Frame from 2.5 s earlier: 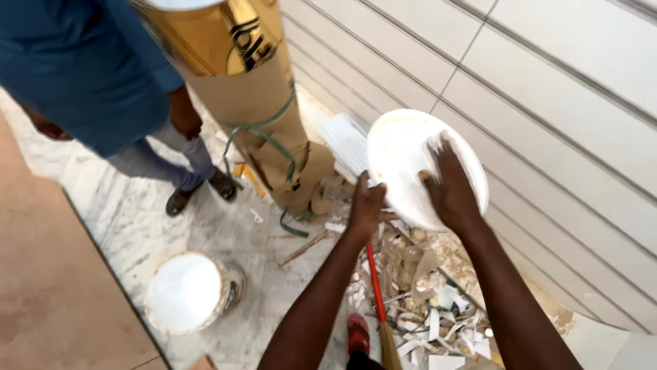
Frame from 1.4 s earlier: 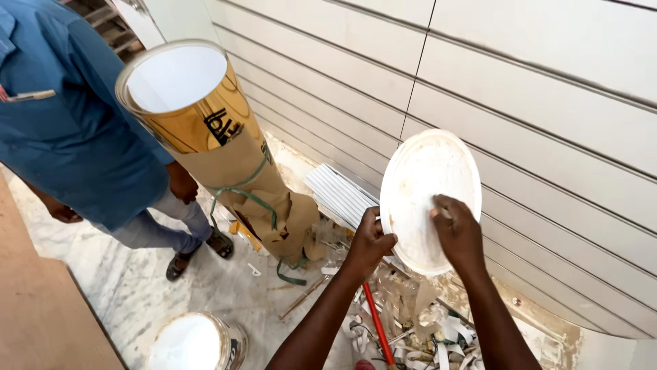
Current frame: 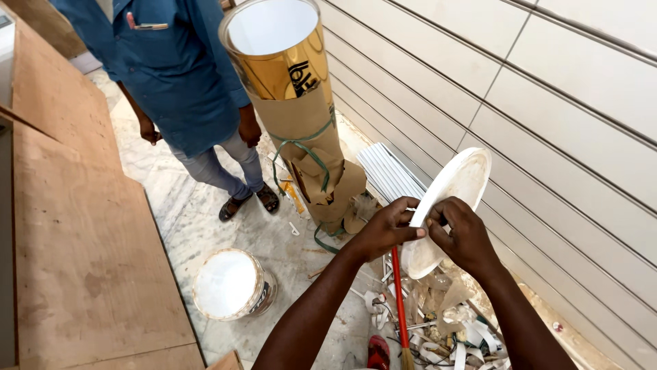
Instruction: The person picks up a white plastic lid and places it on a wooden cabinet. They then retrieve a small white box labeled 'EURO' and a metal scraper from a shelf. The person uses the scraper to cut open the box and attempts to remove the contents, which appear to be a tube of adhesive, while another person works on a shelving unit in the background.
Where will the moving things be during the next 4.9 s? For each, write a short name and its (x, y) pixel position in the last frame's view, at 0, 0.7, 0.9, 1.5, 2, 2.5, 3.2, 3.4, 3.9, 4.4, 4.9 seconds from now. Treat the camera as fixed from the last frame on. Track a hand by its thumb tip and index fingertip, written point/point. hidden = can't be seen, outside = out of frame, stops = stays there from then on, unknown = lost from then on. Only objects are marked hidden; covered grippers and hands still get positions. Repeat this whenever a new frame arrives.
round white plastic lid: (448, 211) (440, 220) (430, 220) (415, 209) (432, 184) (468, 176) (521, 202) (524, 202) (490, 182) (385, 236) (335, 296)
left hand: (422, 233)/(423, 209) (415, 231)/(418, 209) (410, 225)/(415, 209) (355, 188)/(361, 177) (368, 203)/(367, 196) (336, 211)/(358, 210) (479, 301)/(491, 270) (478, 291)/(484, 273) (428, 249)/(430, 238) (326, 298)/(353, 282) (321, 368)/(330, 354)
right hand: (430, 226)/(438, 220) (419, 227)/(425, 219) (416, 222)/(426, 221) (461, 208)/(478, 207) (500, 201)/(490, 193) (509, 211)/(484, 206) (473, 229)/(433, 232) (467, 231)/(434, 233) (452, 217)/(409, 228) (433, 207)/(431, 221) (344, 233)/(359, 227)

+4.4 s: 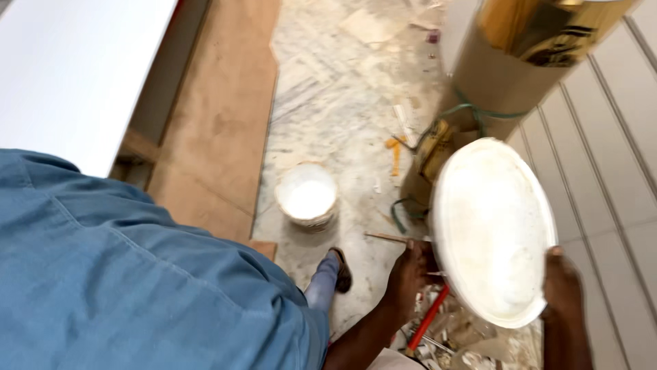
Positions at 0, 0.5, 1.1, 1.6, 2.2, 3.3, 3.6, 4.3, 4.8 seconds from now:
round white plastic lid: (495, 232) (403, 248) (178, 319) outside outside outside outside hidden hidden
left hand: (411, 237)/(438, 245) (359, 286)/(369, 284) outside outside outside outside outside outside outside
right hand: (558, 246)/(539, 258) (445, 208)/(458, 215) (205, 270)/(215, 262) (55, 353)/(75, 343) outside outside outside outside outside

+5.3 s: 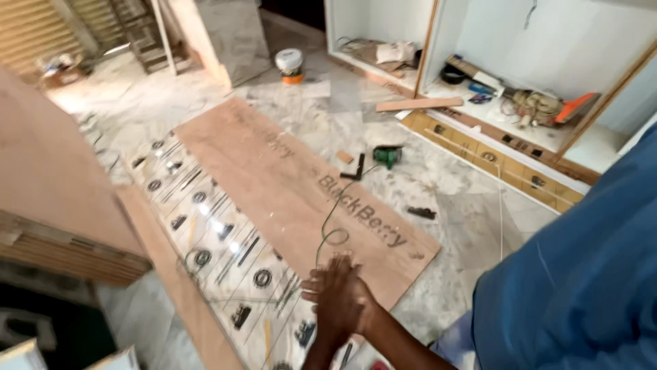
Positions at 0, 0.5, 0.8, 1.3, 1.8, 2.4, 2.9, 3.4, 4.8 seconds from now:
left hand: (359, 292)/(352, 264) (327, 164)/(353, 168) (365, 120)/(382, 134) (470, 91)/(487, 72) (513, 40)/(515, 46) outside outside outside outside
right hand: (344, 263)/(316, 269) (324, 159)/(325, 146) (409, 168)/(411, 171) (497, 79)/(475, 81) (508, 63)/(513, 57) (568, 15)/(571, 11) outside outside outside

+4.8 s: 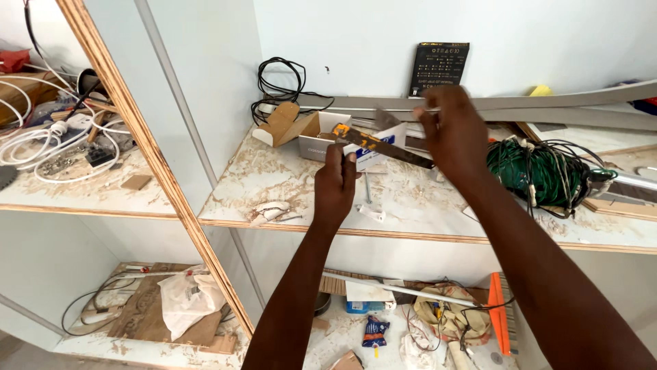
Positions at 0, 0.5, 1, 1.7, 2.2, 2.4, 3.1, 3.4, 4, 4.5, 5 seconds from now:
flat white EURO card packet: (376, 147) (392, 136) (398, 108) (371, 83) (404, 153) (394, 164) (421, 197) (504, 265) (458, 243) (293, 174) (296, 171)
grey metal scraper plate: (388, 121) (412, 125) (434, 129) (422, 86) (457, 160) (458, 164) (472, 188) (553, 263) (492, 235) hidden hidden
hacksaw blade with yellow end: (382, 147) (408, 136) (473, 126) (444, 184) (405, 135) stops
left hand: (354, 154)/(352, 154) (377, 116)/(380, 118) (377, 82)/(377, 89) (348, 83)/(338, 80) (371, 148)/(369, 139) (365, 154)/(363, 145) (399, 202)/(385, 179) (478, 280)/(462, 248) (466, 284)/(444, 209) (305, 186)/(278, 144) (306, 176)/(279, 154)
right hand: (417, 110)/(427, 101) (398, 88)/(397, 88) (484, 91)/(478, 106) (464, 219)/(442, 204) (451, 171)/(443, 151) (447, 165)/(440, 162) (476, 181)/(465, 176) (516, 260)/(519, 250) (512, 235)/(500, 228) (461, 180)/(472, 175) (442, 162)/(447, 149)

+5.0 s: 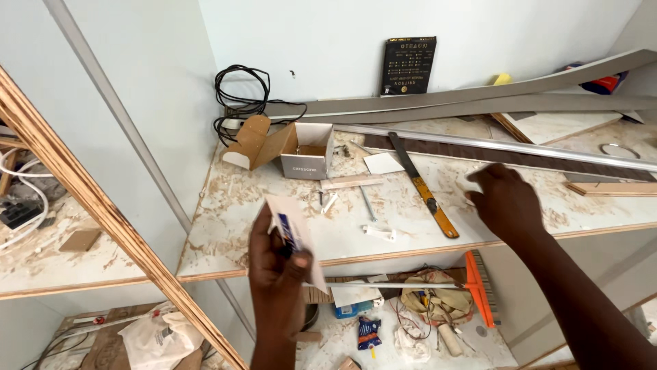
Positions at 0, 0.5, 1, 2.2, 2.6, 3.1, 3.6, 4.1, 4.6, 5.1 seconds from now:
flat white EURO card packet: (296, 243) (329, 239) (462, 295) hidden hidden hidden hidden hidden hidden hidden
small white square piece: (383, 163) (407, 155) (595, 247) hidden hidden hidden hidden hidden hidden hidden
left hand: (308, 252)/(273, 208) (330, 244)/(310, 216) (457, 309)/(465, 290) unknown
right hand: (464, 195)/(469, 180) (415, 180)/(414, 156) (578, 282)/(612, 274) unknown

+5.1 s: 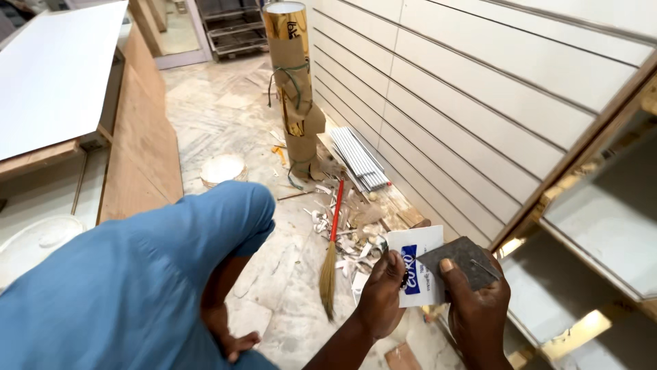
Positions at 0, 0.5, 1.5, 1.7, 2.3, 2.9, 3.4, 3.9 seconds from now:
flat white EURO card packet: (415, 266) (391, 174) (327, 91) (321, 81) (271, 70) (171, 60) (103, 61) (67, 75)
grey metal scraper plate: (461, 264) (419, 168) (347, 74) (343, 63) (283, 53) (177, 45) (98, 45) (56, 59)
left hand: (392, 251)/(424, 231) (375, 160)/(399, 153) (322, 82)/(331, 82) (317, 74)/(325, 73) (267, 61)/(275, 64) (163, 52)/(165, 53) (97, 54)/(83, 58) (57, 64)/(38, 75)
right hand: (450, 267)/(456, 253) (411, 168)/(415, 163) (343, 72)/(346, 72) (337, 60)/(339, 61) (276, 52)/(278, 57) (174, 47)/(174, 48) (92, 46)/(94, 51) (54, 59)/(51, 64)

